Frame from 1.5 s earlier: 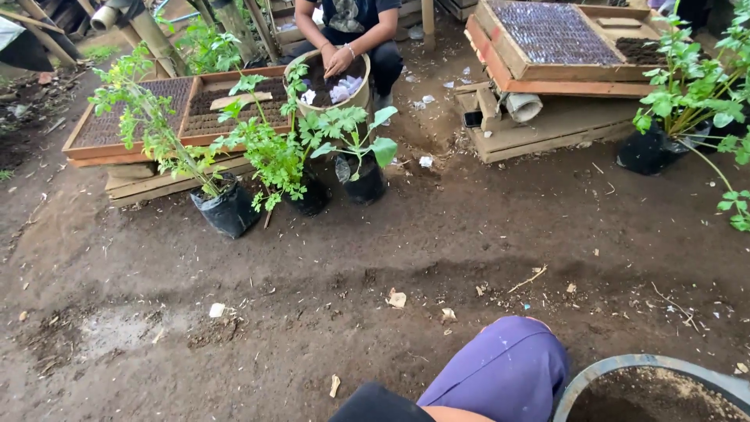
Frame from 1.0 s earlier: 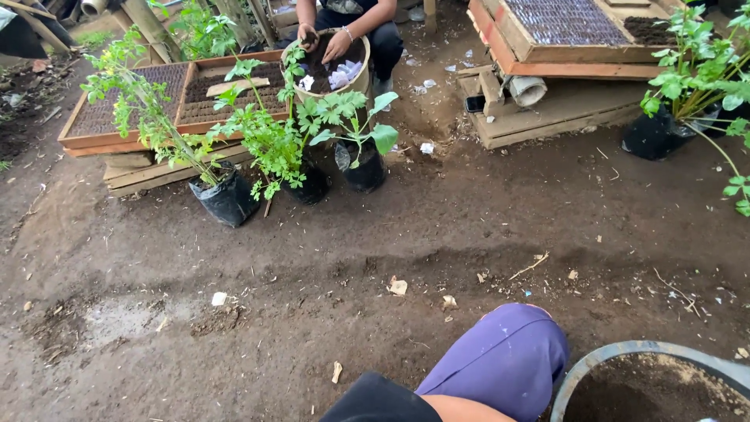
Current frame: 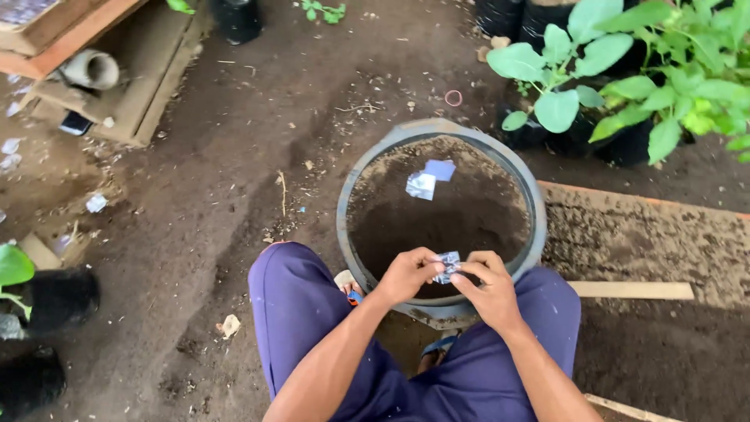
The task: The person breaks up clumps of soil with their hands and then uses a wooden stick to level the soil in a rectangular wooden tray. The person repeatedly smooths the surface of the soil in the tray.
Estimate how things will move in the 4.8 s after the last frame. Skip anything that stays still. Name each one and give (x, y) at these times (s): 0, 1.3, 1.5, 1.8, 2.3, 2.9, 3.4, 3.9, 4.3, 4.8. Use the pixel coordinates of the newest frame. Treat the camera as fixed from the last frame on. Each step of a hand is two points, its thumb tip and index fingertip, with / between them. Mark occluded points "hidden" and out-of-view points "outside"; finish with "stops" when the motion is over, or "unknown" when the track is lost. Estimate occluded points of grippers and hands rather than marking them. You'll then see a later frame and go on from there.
small plastic seedling bag: (446, 267) (463, 293) (464, 299) (453, 299) (408, 255) (420, 257) (436, 273) stops
left hand: (441, 267)/(440, 262) (456, 298)/(466, 292) (467, 305)/(474, 295) (437, 317)/(464, 291) (425, 264)/(419, 251) (433, 272)/(428, 253) (442, 288)/(443, 272) (444, 287)/(452, 267) (444, 291)/(459, 261) (449, 285)/(461, 246)
right hand: (453, 276)/(458, 268) (458, 320)/(456, 302) (460, 322)/(460, 309) (467, 319)/(442, 297) (432, 237)/(458, 238) (449, 215)/(448, 234) (450, 196)/(441, 218) (445, 206)/(435, 228) (439, 214)/(436, 231) (446, 209)/(444, 243)

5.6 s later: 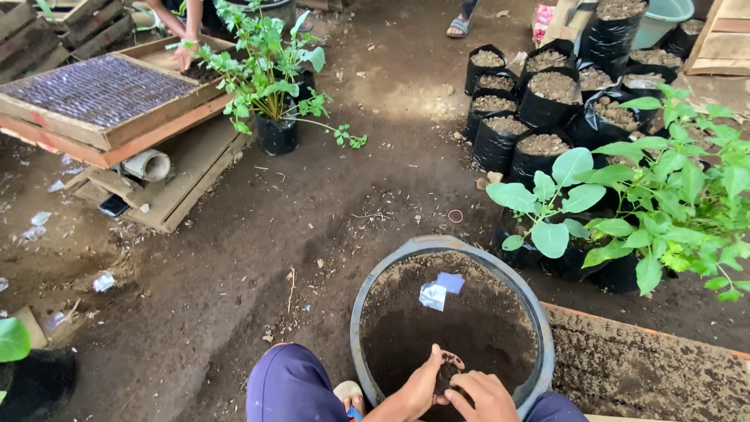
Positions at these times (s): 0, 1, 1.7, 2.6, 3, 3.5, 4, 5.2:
small plastic seedling bag: (446, 376) (433, 363) (454, 358) (482, 339) outside outside outside hidden
left hand: (437, 343)/(462, 370) (429, 333)/(449, 349) (449, 336)/(458, 353) (414, 322)/(431, 312) (436, 331)/(440, 328) (429, 335)/(430, 339) (434, 337)/(439, 341) (451, 384)/(448, 370)
right hand: (448, 387)/(450, 391) (434, 338)/(442, 354) (463, 320)/(452, 335) (488, 344)/(494, 350) outside outside outside outside

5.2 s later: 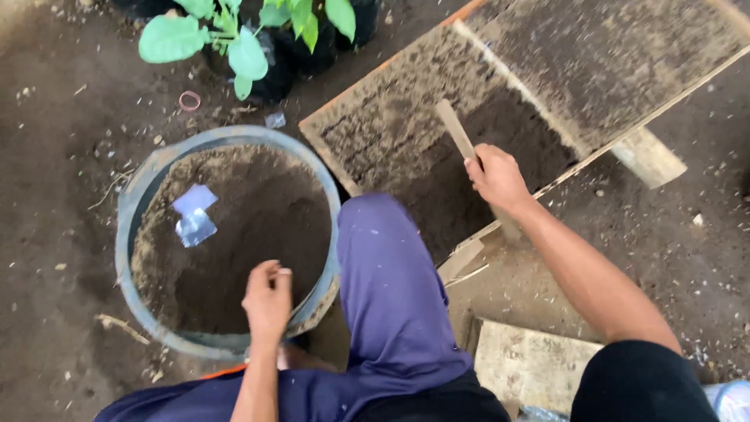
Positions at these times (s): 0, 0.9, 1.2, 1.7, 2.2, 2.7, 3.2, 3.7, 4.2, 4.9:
flat wooden stick: (478, 170) (390, 211) (385, 217) (426, 178) (385, 195) (391, 180) (374, 185) (353, 169) (353, 172) (389, 163)
left hand: (282, 276)/(275, 267) (284, 297)/(283, 287) (288, 286)/(288, 275) (285, 295)/(288, 279) (283, 296)/(284, 281) stops
right hand: (465, 162)/(475, 174) (385, 210)/(391, 205) (380, 219)/(386, 214) (416, 178)/(425, 172) (378, 195)/(386, 191) (381, 183)/(389, 178) (365, 182)/(373, 181) (344, 169)/(350, 168) (343, 169)/(351, 168) (381, 156)/(391, 159)

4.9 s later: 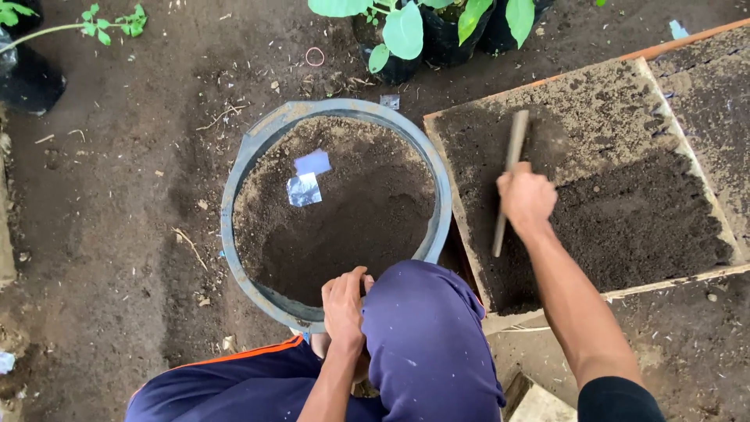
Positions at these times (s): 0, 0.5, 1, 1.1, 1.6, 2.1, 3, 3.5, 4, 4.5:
flat wooden stick: (509, 183) (471, 156) (468, 167) (470, 172) (533, 174) (507, 167) (532, 83) (539, 85) (539, 93) (581, 77)
left hand: (368, 276)/(366, 270) (363, 278)/(363, 269) (364, 277)/(363, 269) (364, 276)/(363, 269) (365, 277)/(364, 268) (366, 274)/(365, 266) (365, 279)/(365, 282) (367, 280)/(365, 283) (367, 279)/(366, 282) (364, 289)/(359, 292)
right hand: (507, 174)/(514, 180) (466, 149)/(474, 153) (464, 161)/(467, 161) (466, 165)/(470, 164) (534, 164)/(547, 160) (519, 176)/(506, 164) (537, 94)/(527, 80) (541, 97)/(534, 81) (542, 103)/(534, 87) (588, 92)/(579, 78)

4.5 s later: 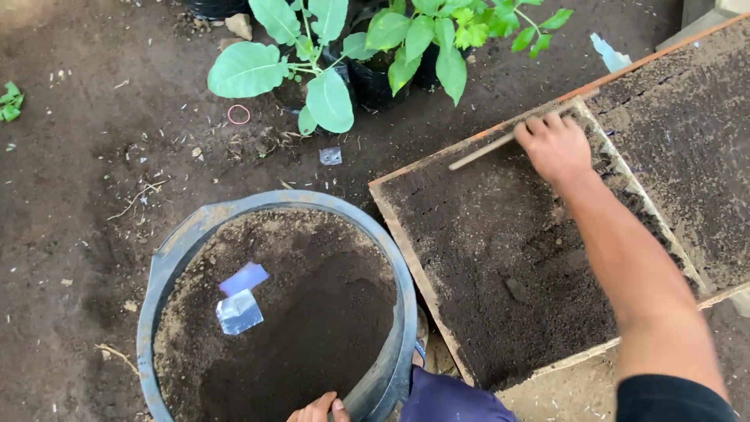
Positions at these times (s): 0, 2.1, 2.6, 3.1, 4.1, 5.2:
flat wooden stick: (524, 130) (617, 198) (639, 224) (653, 225) (689, 278) (582, 351)
right hand: (534, 145)/(522, 132) (612, 209)/(611, 207) (625, 229)/(620, 225) (652, 241)/(643, 219) (694, 275)/(691, 292) (617, 361)/(590, 358)

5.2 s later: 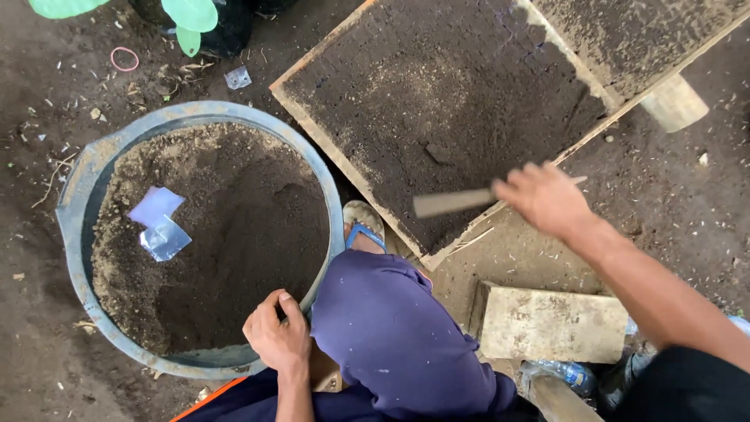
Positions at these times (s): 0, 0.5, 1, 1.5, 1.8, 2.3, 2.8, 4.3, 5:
flat wooden stick: (500, 193) (513, 195) (391, 168) (348, 119) (347, 120) (373, 165) (386, 189) (375, 163) (418, 123)
right hand: (531, 192)/(507, 197) (527, 207)/(508, 205) (394, 172)/(402, 175) (354, 127)/(361, 126) (352, 131)/(354, 124) (376, 180)/(382, 176) (409, 237)/(421, 238) (385, 191)/(395, 190) (419, 160)/(432, 164)

